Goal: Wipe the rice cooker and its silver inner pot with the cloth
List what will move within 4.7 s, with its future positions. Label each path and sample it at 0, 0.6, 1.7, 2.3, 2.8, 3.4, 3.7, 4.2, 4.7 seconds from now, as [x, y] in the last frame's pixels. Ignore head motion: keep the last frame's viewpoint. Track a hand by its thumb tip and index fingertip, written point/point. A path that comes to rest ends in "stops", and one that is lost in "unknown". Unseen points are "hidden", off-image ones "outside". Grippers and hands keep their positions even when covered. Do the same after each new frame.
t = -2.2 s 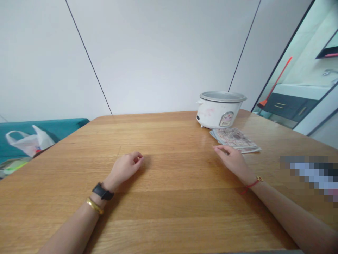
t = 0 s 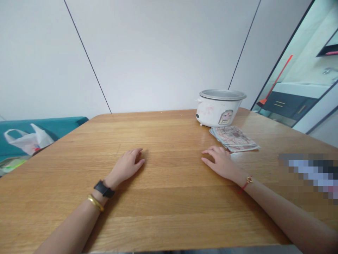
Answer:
left hand: [143, 160]/[143, 152] [143, 160]/[144, 155] [143, 161]/[144, 162] [142, 158]/[143, 154] [143, 159]/[142, 155] [142, 159]/[139, 162] [140, 158]/[137, 163] [136, 161]/[133, 167] [135, 164]/[135, 167]
right hand: [203, 158]/[203, 155] [204, 157]/[203, 154] [208, 157]/[204, 157] [206, 152]/[204, 150] [207, 154]/[204, 151] [210, 156]/[209, 157] [210, 156]/[210, 159] [211, 160]/[212, 162] [212, 163]/[213, 164]

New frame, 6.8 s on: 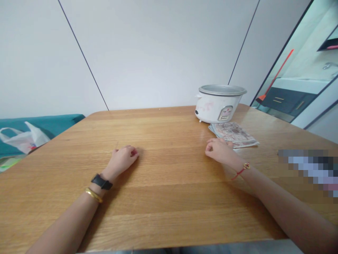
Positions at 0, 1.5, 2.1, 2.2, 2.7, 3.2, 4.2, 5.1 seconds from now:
left hand: [136, 153]/[134, 157] [135, 162]/[135, 164] stops
right hand: [209, 151]/[207, 155] [203, 151]/[211, 160] stops

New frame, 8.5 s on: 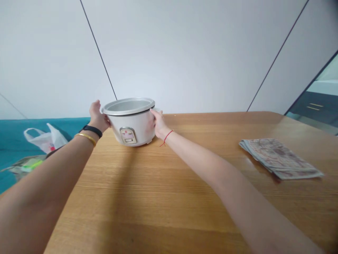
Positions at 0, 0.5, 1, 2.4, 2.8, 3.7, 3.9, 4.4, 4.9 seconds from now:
patterned cloth: [277, 157] [277, 157] [227, 164] hidden hidden [118, 164] stops

